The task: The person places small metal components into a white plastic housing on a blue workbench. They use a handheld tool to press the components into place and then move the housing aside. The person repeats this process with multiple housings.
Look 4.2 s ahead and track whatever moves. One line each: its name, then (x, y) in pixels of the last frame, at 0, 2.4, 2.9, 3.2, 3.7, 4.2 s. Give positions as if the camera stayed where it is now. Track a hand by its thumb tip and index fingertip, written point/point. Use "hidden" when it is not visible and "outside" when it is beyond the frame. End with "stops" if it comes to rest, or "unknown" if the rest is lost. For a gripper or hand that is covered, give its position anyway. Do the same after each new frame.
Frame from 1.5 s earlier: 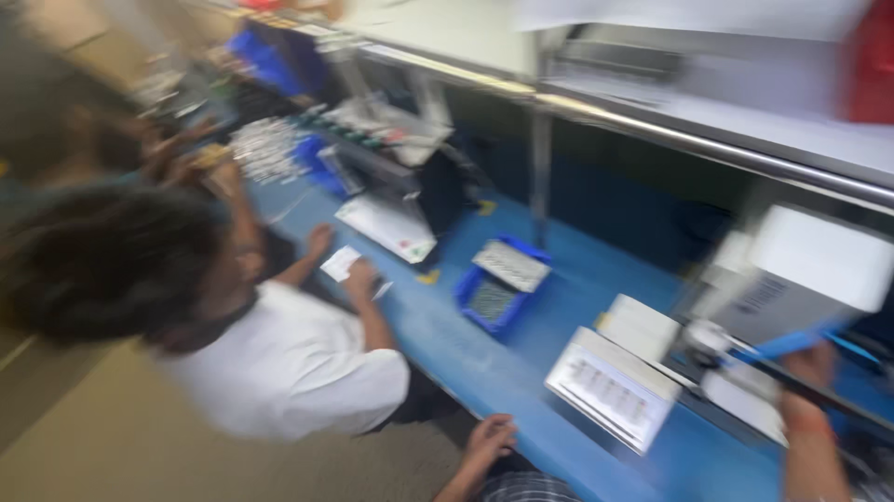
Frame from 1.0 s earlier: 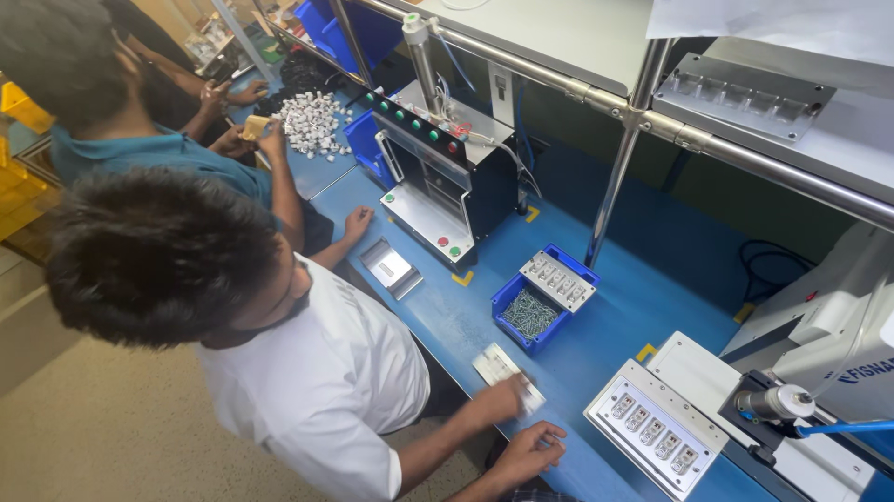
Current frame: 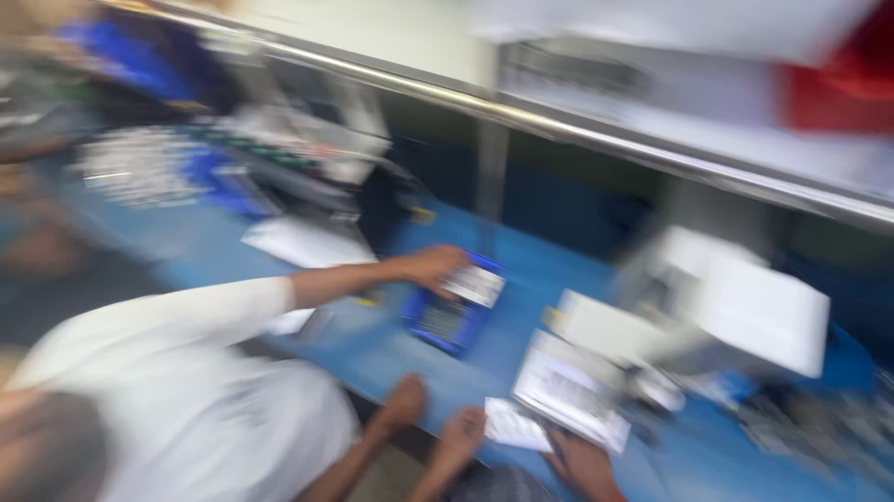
left hand: (487, 423)/(488, 411) (467, 304)/(470, 285) (455, 302)/(465, 293) (452, 286)/(457, 276) stops

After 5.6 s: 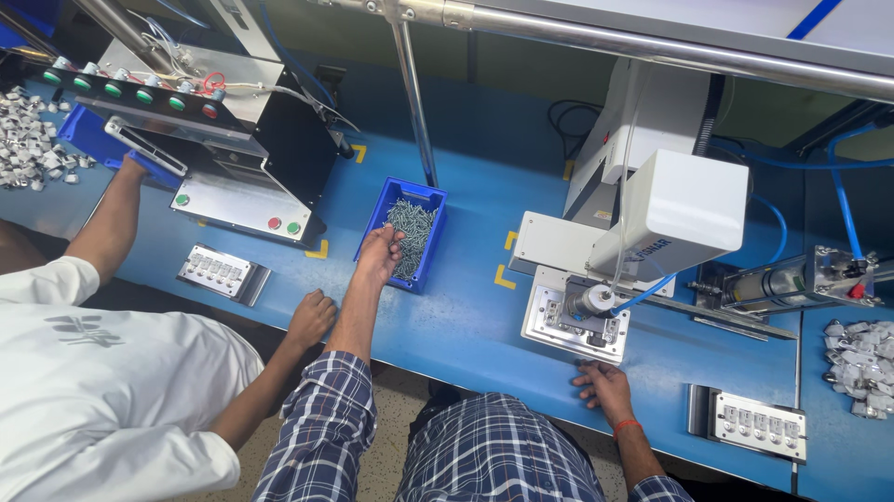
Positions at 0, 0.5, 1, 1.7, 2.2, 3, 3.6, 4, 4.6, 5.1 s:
handful of small metal springs: (391, 243) (460, 309) (524, 354) (544, 352) (522, 353) (512, 354) (503, 357) (507, 355) (492, 338) (497, 335)
left hand: (392, 215)/(394, 223) (458, 302)/(469, 304) (526, 353)/(536, 363) (547, 357)/(558, 364) (530, 351)/(538, 355) (522, 353)/(530, 356) (513, 359)/(516, 359) (520, 356)/(516, 354) (506, 337)/(503, 339) (506, 340)/(503, 335)
right hand: (585, 366)/(579, 365) (549, 385)/(545, 382) (539, 358)/(536, 345) (648, 343)/(651, 334) (634, 335)/(636, 329) (588, 318)/(589, 313) (532, 347)/(529, 335) (528, 357)/(526, 349) (563, 311)/(565, 306) (531, 314)/(534, 305)

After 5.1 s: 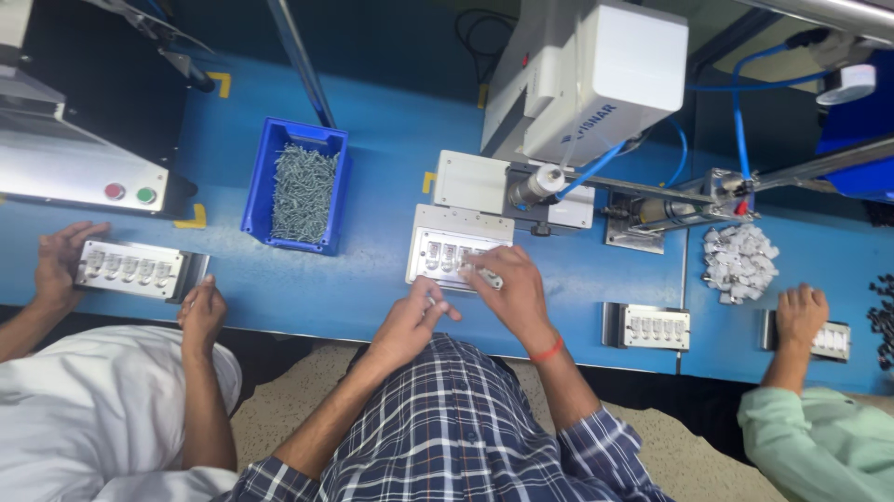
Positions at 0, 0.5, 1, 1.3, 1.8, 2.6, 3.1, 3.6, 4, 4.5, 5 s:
handful of small metal springs: (432, 298) (415, 294) (415, 302) (419, 300) (433, 293) (414, 290) (416, 288) (418, 295) (420, 299) hidden hidden
slim metal hand tool: (487, 276) (495, 275) (484, 259) (467, 286) (472, 285) (453, 277) (452, 283) (451, 271) (450, 263) (449, 252) (444, 255)
left hand: (443, 303)/(439, 298) (433, 290)/(433, 288) (416, 300)/(425, 288) (423, 296)/(436, 285) (433, 297)/(444, 277) (422, 300)/(422, 282) (422, 290)/(427, 280) (418, 296)/(427, 288) (423, 298)/(433, 299) (390, 294)/(405, 294) (368, 307)/(379, 301)
right hand: (467, 275)/(469, 264) (469, 273)/(470, 265) (465, 259)/(470, 251) (448, 288)/(450, 274) (455, 283)/(455, 274) (434, 281)/(433, 265) (427, 288)/(427, 278) (421, 296)/(422, 286) (438, 270)/(435, 268) (435, 251)/(437, 246) (433, 253)/(435, 250)

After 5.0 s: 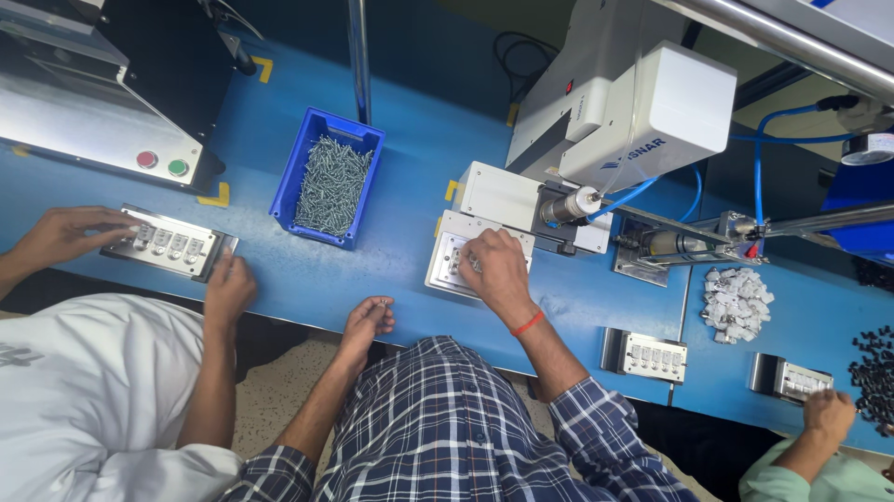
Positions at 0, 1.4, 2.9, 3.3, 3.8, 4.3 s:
five-slot metal fixture plate: (469, 265) (473, 264) (339, 194) stops
five-slot metal fixture plate: (654, 357) (654, 357) (663, 355) (671, 360) (504, 276) (493, 267)
right hand: (463, 259)/(465, 256) (472, 296)/(478, 240) (623, 386)/(637, 335) (638, 373)/(648, 330) (479, 298)/(485, 237) (459, 297)/(466, 231)

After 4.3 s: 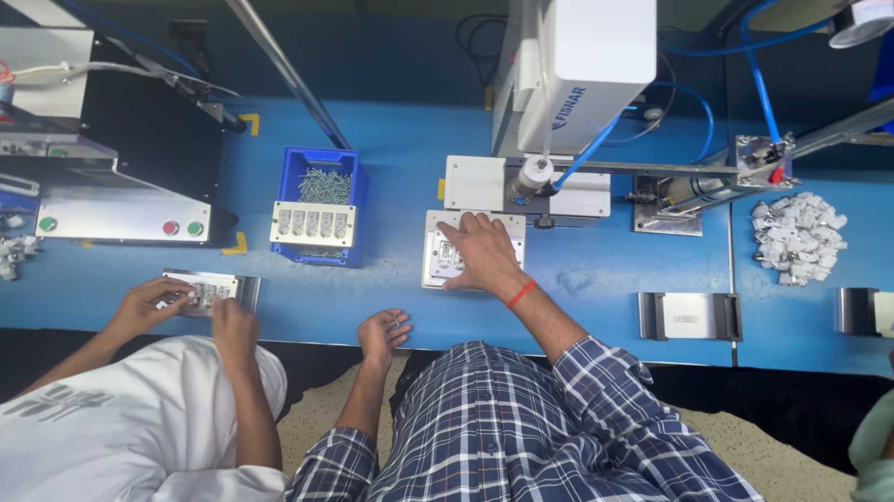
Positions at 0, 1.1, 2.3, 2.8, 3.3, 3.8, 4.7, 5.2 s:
left hand: (390, 315)/(400, 310) (390, 313)/(399, 306) (399, 312)/(405, 309) (347, 288)/(359, 294) (313, 209)/(319, 207) (342, 219)/(327, 219) (309, 221)/(313, 211) (317, 223)/(317, 219)
right hand: (450, 291)/(443, 225) (614, 134)/(618, 112) (605, 146)/(634, 87) (555, 317)/(561, 285) (540, 319)/(548, 283) stops

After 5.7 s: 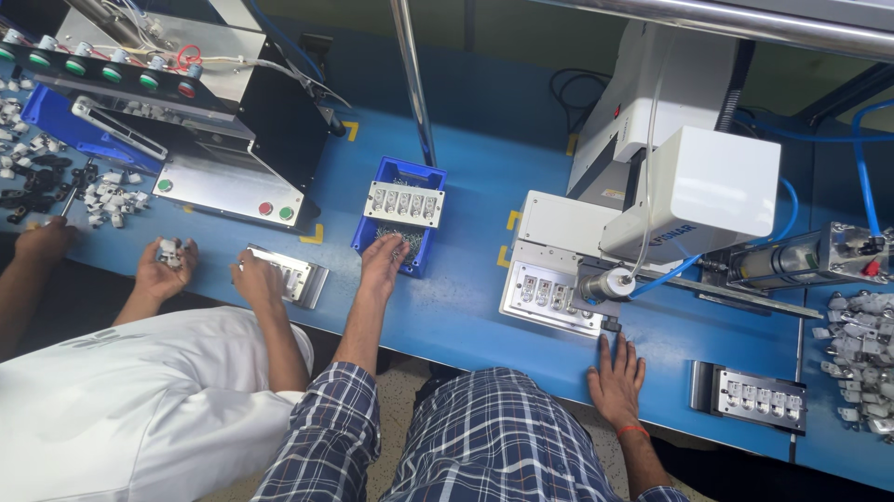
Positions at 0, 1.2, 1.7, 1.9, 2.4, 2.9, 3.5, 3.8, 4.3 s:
five-slot metal fixture plate: (279, 275) (279, 275) (279, 275) (279, 275) (429, 311) (433, 310) (497, 331) (651, 337) (759, 340)
handful of small metal springs: (393, 251) (387, 246) hidden hidden hidden (443, 335) (448, 353) (467, 353) (530, 363)
left hand: (400, 232)/(399, 230) (395, 226)/(395, 225) (441, 337)/(437, 338) (460, 347)/(453, 341) (460, 304)/(463, 304) (438, 325)/(447, 315) (453, 345)/(458, 336) (470, 349)/(473, 341) (531, 372)/(536, 358)
right hand: (590, 367)/(603, 331) (589, 367)/(604, 332) (585, 362)/(604, 335) (585, 363)/(604, 335) (587, 365)/(606, 336) (492, 357)/(479, 329) (530, 361)/(523, 334) (688, 357)/(681, 342) (609, 378)/(609, 365)

